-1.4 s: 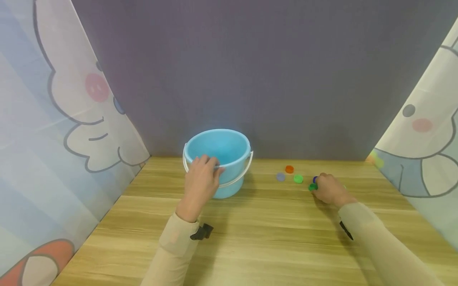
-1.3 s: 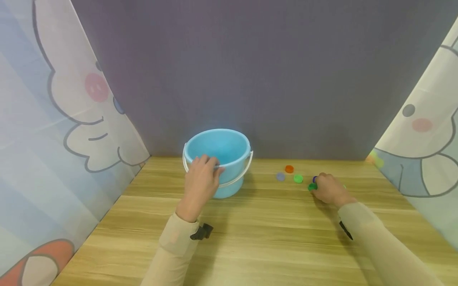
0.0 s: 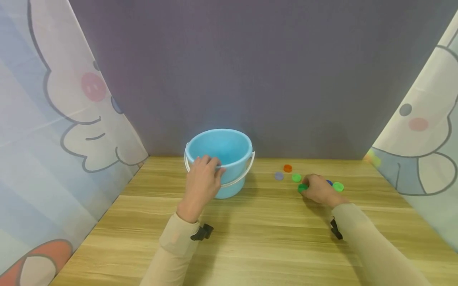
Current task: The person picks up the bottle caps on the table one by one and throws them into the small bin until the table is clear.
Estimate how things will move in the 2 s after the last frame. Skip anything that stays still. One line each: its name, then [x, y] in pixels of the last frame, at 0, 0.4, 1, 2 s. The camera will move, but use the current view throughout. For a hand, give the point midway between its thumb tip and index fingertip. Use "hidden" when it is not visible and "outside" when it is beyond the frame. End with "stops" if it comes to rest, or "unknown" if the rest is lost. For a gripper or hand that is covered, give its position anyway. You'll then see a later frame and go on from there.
dark green bottle cap: [303, 188] [301, 187] [296, 185] [285, 181]
right hand: [305, 192] [304, 190] [298, 189] [287, 181]

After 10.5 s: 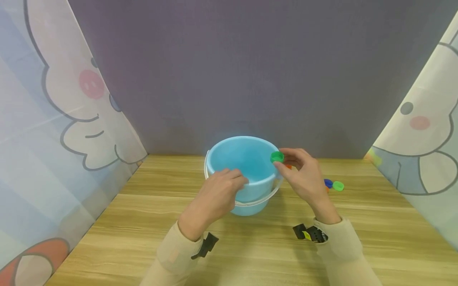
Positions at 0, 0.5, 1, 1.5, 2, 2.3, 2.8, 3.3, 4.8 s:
dark green bottle cap: [277, 158] [274, 159] [273, 159] [271, 160] [270, 161] [268, 162] [267, 162] [265, 168] hidden
right hand: [279, 159] [276, 160] [274, 161] [273, 161] [271, 162] [269, 163] [268, 163] [269, 163] [288, 155]

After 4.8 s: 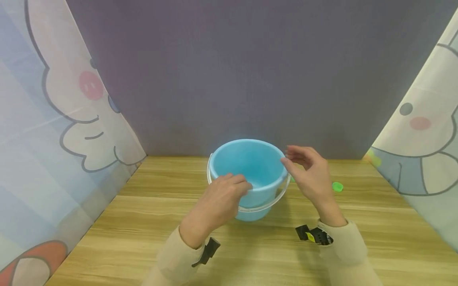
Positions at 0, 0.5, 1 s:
right hand: [288, 156] [295, 152] [299, 148]

